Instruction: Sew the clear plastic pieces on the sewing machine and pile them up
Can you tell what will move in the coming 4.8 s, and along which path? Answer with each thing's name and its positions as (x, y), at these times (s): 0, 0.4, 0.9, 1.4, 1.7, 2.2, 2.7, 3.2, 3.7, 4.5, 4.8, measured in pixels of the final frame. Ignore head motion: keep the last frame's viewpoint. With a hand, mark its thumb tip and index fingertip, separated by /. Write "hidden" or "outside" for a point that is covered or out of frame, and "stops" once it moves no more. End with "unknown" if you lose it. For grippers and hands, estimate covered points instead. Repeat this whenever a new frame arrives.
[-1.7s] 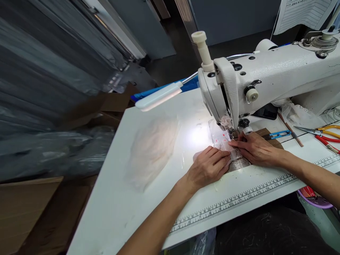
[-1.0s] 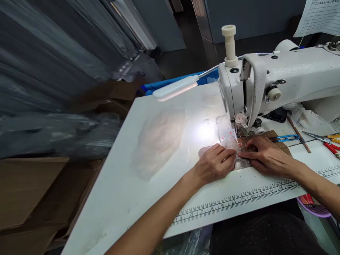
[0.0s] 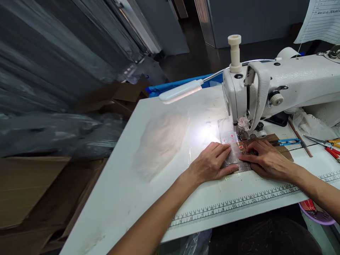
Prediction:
clear plastic piece: (233, 149) (232, 147) (233, 141) (232, 142) (232, 142) (231, 139) (231, 138) (231, 138) stops
left hand: (237, 168)/(234, 151) (237, 155)/(235, 145) (236, 148)/(237, 138) (235, 148)/(238, 138) (236, 148)/(238, 137) (236, 150)/(236, 143) (236, 156)/(239, 156) (238, 154)/(240, 156) (237, 157)/(239, 158) (235, 164)/(239, 160) (234, 164)/(238, 160)
right hand: (250, 161)/(238, 158) (251, 160)/(238, 158) (248, 154)/(237, 150) stops

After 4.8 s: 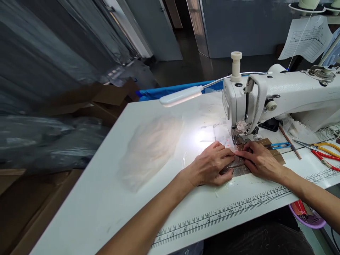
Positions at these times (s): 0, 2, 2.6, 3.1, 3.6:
clear plastic piece: (226, 140) (221, 133) (220, 132) stops
left hand: (231, 168)/(234, 164) (234, 163)/(230, 150) (234, 154)/(232, 143) unknown

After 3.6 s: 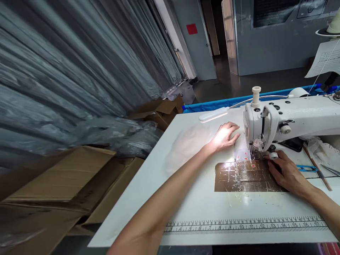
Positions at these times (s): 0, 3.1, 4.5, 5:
clear plastic piece: (240, 143) (241, 127) hidden hidden
clear plastic piece: hidden hidden (184, 153) (239, 185)
left hand: (238, 133)/(239, 131) (233, 156)/(231, 152) (184, 142)/(187, 147) (247, 193)/(245, 184)

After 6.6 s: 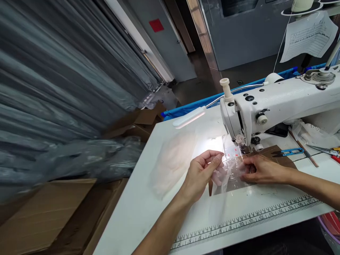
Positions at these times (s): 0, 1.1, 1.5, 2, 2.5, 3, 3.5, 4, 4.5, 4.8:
clear plastic piece: (229, 172) (231, 167) (235, 160) (237, 158) (236, 159) (237, 159) (235, 158) stops
left hand: (226, 155)/(224, 157) (216, 150)/(219, 144) (239, 167)/(245, 160) (241, 167)/(242, 169) (238, 167)/(244, 169) (239, 166)/(243, 167) (239, 168)/(241, 170) (240, 171)/(242, 170) (237, 163)/(240, 159) (238, 164)/(240, 157)
right hand: (242, 178)/(245, 177) (247, 161)/(245, 160) (245, 166)/(241, 165) (247, 159)/(239, 155) (247, 161)/(238, 157) (249, 161)/(240, 158) (252, 155)/(246, 156) (251, 168)/(242, 168) stops

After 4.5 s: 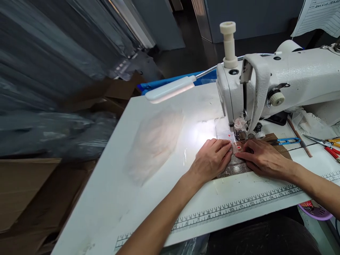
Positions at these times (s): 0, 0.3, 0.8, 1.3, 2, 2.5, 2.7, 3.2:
clear plastic piece: (228, 145) (228, 144) (228, 142) (228, 141) stops
left hand: (231, 150)/(234, 147) (232, 152)/(235, 145) (233, 150)/(234, 142) (232, 148)/(235, 139) (233, 148)/(236, 139) (231, 146)/(232, 142) (234, 156)/(235, 158) (234, 160)/(234, 160)
right hand: (245, 158)/(236, 156) (246, 159)/(236, 156) (245, 157)/(237, 154) (244, 156)/(238, 153) (245, 155)/(238, 152) (246, 153)/(237, 151) stops

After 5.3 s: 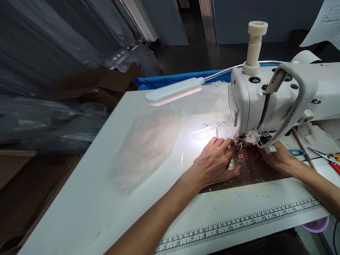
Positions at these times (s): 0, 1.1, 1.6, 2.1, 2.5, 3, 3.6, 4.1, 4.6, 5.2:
clear plastic piece: (224, 135) (221, 135) (217, 126) (213, 119) stops
clear plastic piece: hidden hidden hidden hidden (147, 149) (152, 147) (227, 190) (222, 173) (244, 231) (229, 166)
left hand: (239, 164)/(233, 154) (226, 144)/(228, 130) unknown
right hand: (256, 145)/(255, 152) (260, 148)/(257, 145) (260, 151)/(255, 150) (260, 153)/(255, 154) (255, 164)/(245, 154) (254, 165)/(246, 157) (257, 164)/(246, 162) (255, 165)/(245, 163) (248, 210)/(226, 171) (250, 153)/(244, 153)

